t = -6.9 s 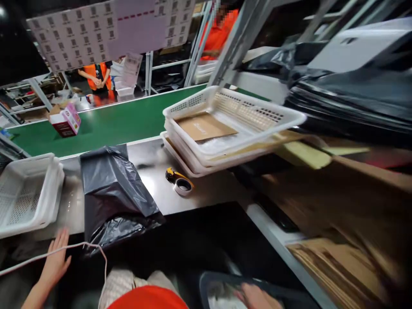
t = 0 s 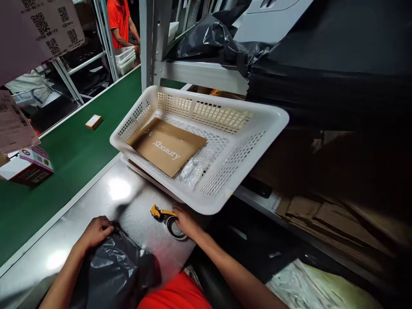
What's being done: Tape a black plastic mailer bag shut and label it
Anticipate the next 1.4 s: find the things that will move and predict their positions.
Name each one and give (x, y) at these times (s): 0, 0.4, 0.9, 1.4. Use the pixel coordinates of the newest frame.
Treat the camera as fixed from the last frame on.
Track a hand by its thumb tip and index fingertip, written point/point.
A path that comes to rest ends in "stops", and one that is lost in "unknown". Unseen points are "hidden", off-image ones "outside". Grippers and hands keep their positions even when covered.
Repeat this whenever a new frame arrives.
yellow tape dispenser: hidden (119, 205) (130, 216) (135, 226)

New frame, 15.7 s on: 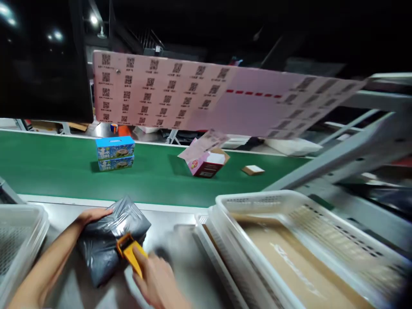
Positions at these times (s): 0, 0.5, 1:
yellow tape dispenser: (135, 255) (132, 241) (129, 228)

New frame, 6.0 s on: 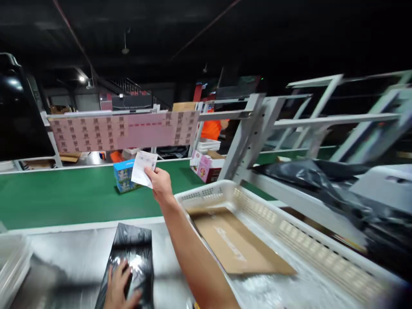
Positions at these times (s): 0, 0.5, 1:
paper shipping label: (144, 168) outside outside
left hand: (142, 286)/(135, 266) outside outside
right hand: (141, 164)/(142, 170) outside outside

